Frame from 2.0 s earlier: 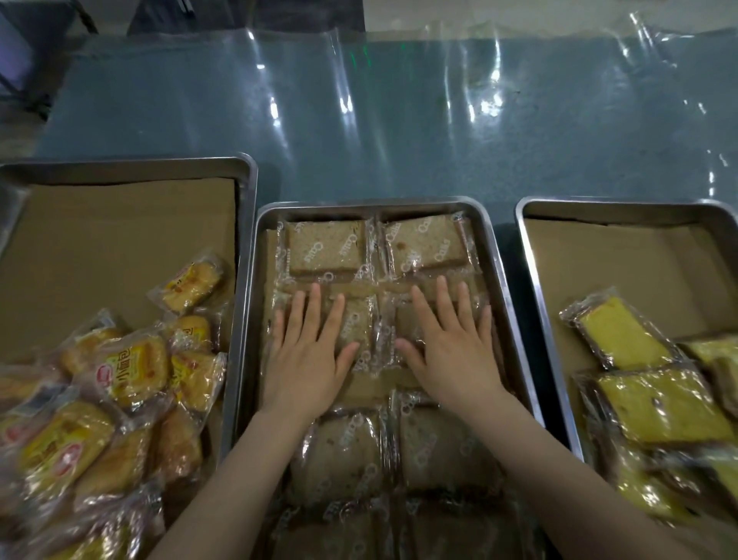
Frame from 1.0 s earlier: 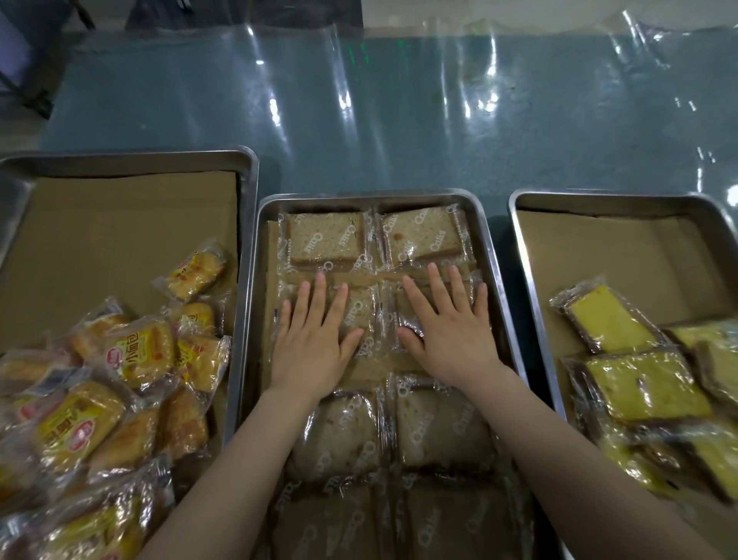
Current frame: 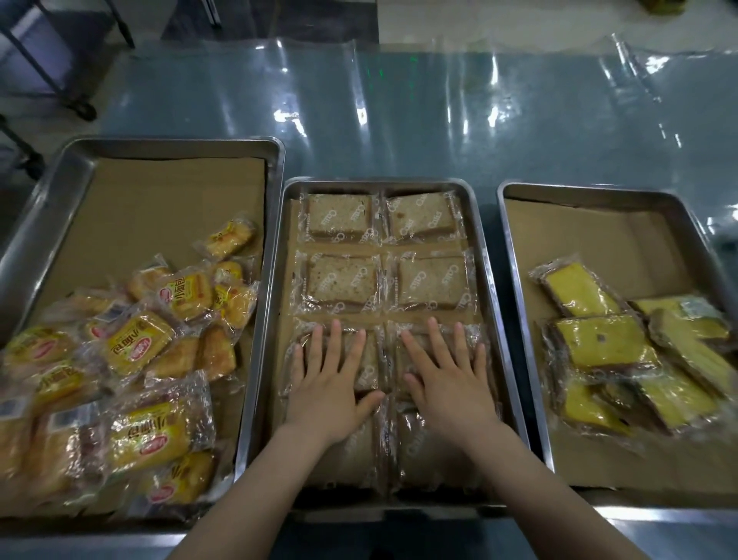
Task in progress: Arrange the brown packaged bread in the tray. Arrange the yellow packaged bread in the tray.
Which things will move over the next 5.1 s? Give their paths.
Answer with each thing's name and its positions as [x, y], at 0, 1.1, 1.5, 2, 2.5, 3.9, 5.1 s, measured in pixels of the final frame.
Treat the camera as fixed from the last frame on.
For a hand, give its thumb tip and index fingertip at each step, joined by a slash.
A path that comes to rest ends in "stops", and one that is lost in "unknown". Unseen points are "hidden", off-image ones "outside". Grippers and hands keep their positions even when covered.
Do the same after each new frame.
yellow bread slice packet with dark spot: [604, 342] [604, 342] [604, 342] [604, 342] [618, 337] [572, 223] [574, 223]
yellow bread slice packet: [694, 351] [694, 351] [694, 351] [694, 351] [667, 318] [631, 226] [663, 225]
yellow bread slice packet: [683, 313] [683, 313] [683, 313] [683, 313] [683, 313] [683, 313] [652, 300]
left hand: [382, 386]/[358, 326] [372, 440]/[350, 374] [384, 453]/[364, 379] [500, 418]/[487, 352] [597, 361]/[617, 313] [581, 243]/[565, 220] [604, 306]/[559, 267]
right hand: [406, 368]/[407, 325] [411, 439]/[421, 376] [428, 444]/[443, 378] [656, 411]/[664, 391] [733, 324]/[712, 314] [611, 241]/[611, 207] [637, 329]/[649, 276]

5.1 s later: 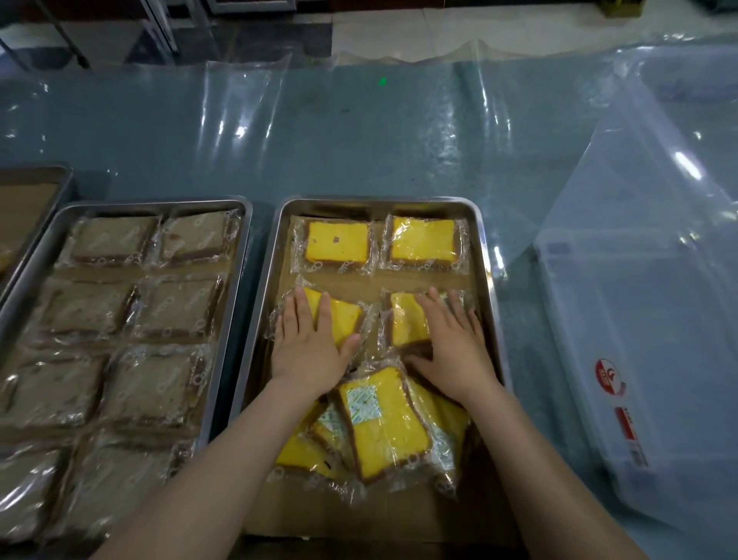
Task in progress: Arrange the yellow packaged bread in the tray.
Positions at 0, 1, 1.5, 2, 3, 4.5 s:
yellow bread slice packet: [326, 318] [322, 311] [324, 303] stops
yellow bread slice packet: [383, 421] [383, 421] [383, 421] [383, 421] [383, 421] [293, 359]
yellow bread slice packet: [441, 423] [441, 423] [441, 423] [441, 423] [441, 423] [433, 379]
left hand: [354, 328]/[320, 287] [368, 330]/[351, 281] [373, 319]/[350, 273] [375, 298]/[359, 257] [356, 314]/[341, 270] [272, 376]/[272, 338]
right hand: [403, 352]/[413, 293] [391, 333]/[399, 294] [392, 315]/[404, 280] [400, 301]/[415, 261] [410, 303]/[432, 261] [449, 408]/[423, 388]

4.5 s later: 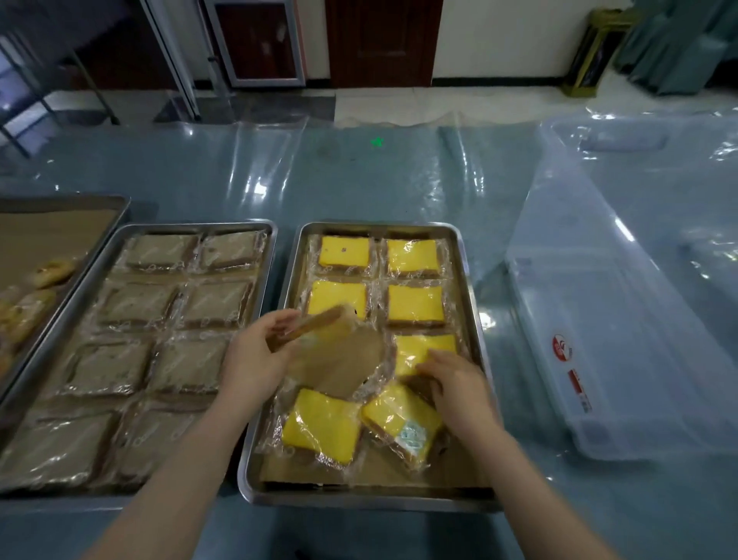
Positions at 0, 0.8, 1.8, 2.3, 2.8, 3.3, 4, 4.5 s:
yellow bread slice packet: [316, 327] [330, 353] stops
yellow bread slice packet: [323, 425] [323, 425] [327, 434] [323, 436] [325, 436] [329, 438] stops
yellow bread slice packet: [402, 421] [402, 421] [390, 426] [407, 433] [417, 443] [417, 446] stops
left hand: [298, 343]/[301, 310] [351, 390]/[336, 360] [346, 429]/[331, 374] [290, 432]/[298, 380] [318, 431]/[323, 395] [332, 438]/[330, 396] [357, 417]/[349, 368] [357, 421]/[347, 371]
right hand: [438, 379]/[417, 363] [409, 382]/[407, 359] [381, 442]/[396, 410] [430, 436]/[424, 429] [422, 397]/[423, 370] [388, 467]/[380, 406] [402, 415]/[405, 374] [396, 419]/[407, 368]

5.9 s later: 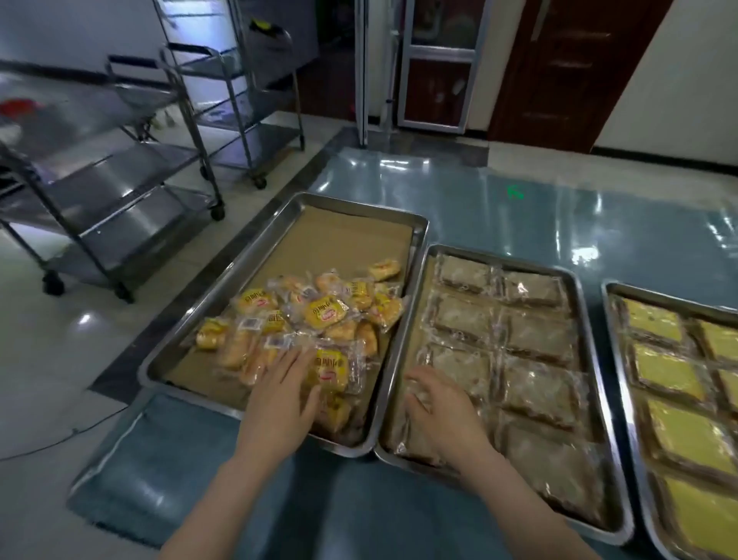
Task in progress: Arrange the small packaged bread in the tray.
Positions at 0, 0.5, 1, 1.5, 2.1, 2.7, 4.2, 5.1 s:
small bun packet: [211, 334] [211, 334] [220, 321] [249, 279] [302, 237] [305, 223] [306, 206] [305, 206]
small bun packet: [331, 367] [331, 367] [329, 375] [341, 300] [343, 233] [342, 242] [349, 219] [350, 221]
small bun packet: [385, 269] [385, 269] [385, 269] [385, 269] [385, 269] [385, 269] [385, 269] [376, 247]
left hand: [318, 384]/[313, 347] [262, 360]/[253, 313] [198, 304]/[205, 298] [222, 258]/[231, 255] [299, 218]/[302, 212] [320, 242]/[325, 222] [320, 237]/[319, 213] [313, 266]/[313, 275]
right hand: [405, 393]/[399, 372] [339, 344]/[341, 330] [320, 367]/[362, 344] [351, 286]/[360, 293] [348, 238]/[352, 232] [338, 242]/[337, 241] [327, 242]/[340, 219] [373, 254]/[385, 239]

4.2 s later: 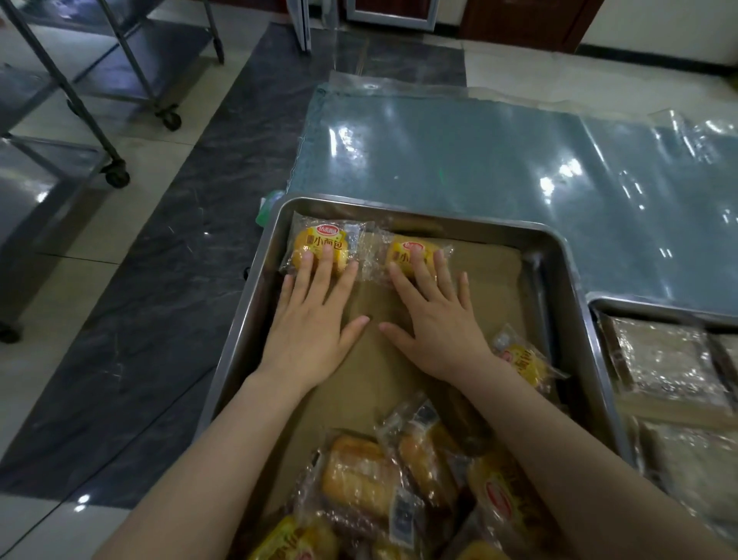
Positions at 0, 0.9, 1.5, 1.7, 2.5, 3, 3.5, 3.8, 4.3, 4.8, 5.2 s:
small bun packet: [522, 365] [494, 328] [508, 317] [506, 326] [502, 323] [501, 300] [493, 270] [497, 268] [500, 275] stops
small bun packet: [427, 460] [426, 459] [371, 353] [354, 333] [336, 344] [330, 334] [317, 302] stops
small bun packet: [361, 476] [361, 476] [361, 476] [361, 476] [361, 476] [361, 476] [361, 476] [361, 476] [372, 486] [310, 424] [277, 424]
small bun packet: [505, 491] [505, 491] [505, 491] [505, 491] [505, 491] [505, 491] [505, 491] [505, 491] [486, 461] [474, 400] [438, 403]
left hand: [366, 313]/[350, 254] [389, 421]/[381, 422] [330, 353]/[334, 355] [310, 344]/[320, 334] [373, 385]/[368, 365] [389, 398]/[375, 327] [368, 374]/[364, 307] [369, 358]/[364, 293] [366, 491]/[362, 430] [305, 433]/[311, 384] [389, 386]/[385, 386]
right hand: [379, 318]/[391, 258] [488, 344]/[498, 299] [499, 331]/[493, 301] [506, 336]/[498, 315] [482, 350]/[499, 294] [455, 339]/[471, 276] [450, 323]/[458, 271] [450, 317]/[456, 270] [451, 477]/[446, 446] [490, 374]/[506, 386] [474, 378]/[482, 388]

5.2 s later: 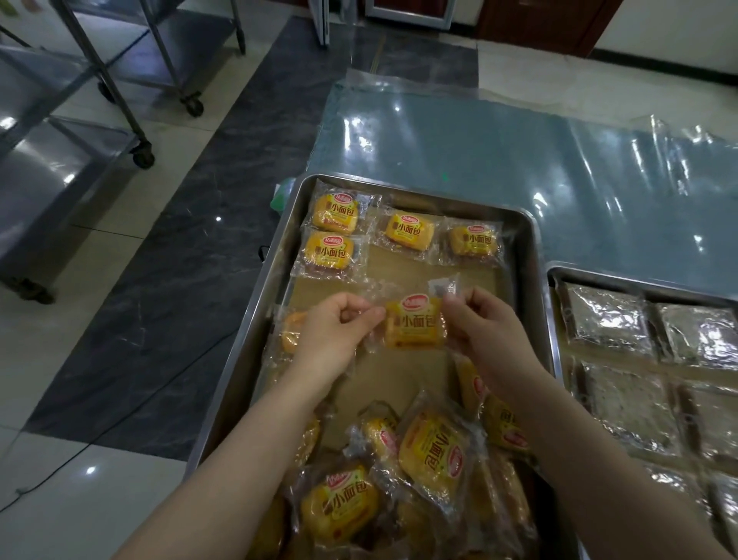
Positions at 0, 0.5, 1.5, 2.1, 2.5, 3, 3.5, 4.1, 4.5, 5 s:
small bun packet: [297, 333] [326, 334] [321, 346] [326, 345] [457, 299] [475, 302] [479, 291] stops
small bun packet: [414, 320] [412, 293] [404, 279] stops
small bun packet: [304, 439] [304, 439] [304, 439] [304, 439] [304, 439] [295, 434] [321, 371] [330, 343] [338, 345] [321, 309]
left hand: [380, 312]/[378, 313] [343, 334]/[333, 290] [341, 370]/[321, 309] [294, 318]/[311, 329] [338, 373]/[342, 347] [324, 452]/[332, 376] [349, 386]/[342, 311] [343, 365]/[329, 305] [326, 356]/[327, 327] [351, 348]/[344, 294]
right hand: [440, 301]/[447, 313] [433, 296]/[455, 256] [399, 343]/[392, 305] [345, 357]/[347, 335] [484, 294]/[501, 287] [445, 345]/[454, 293] [450, 318]/[461, 289] [394, 350]/[392, 336] [393, 357]/[383, 345] [450, 390]/[410, 370]

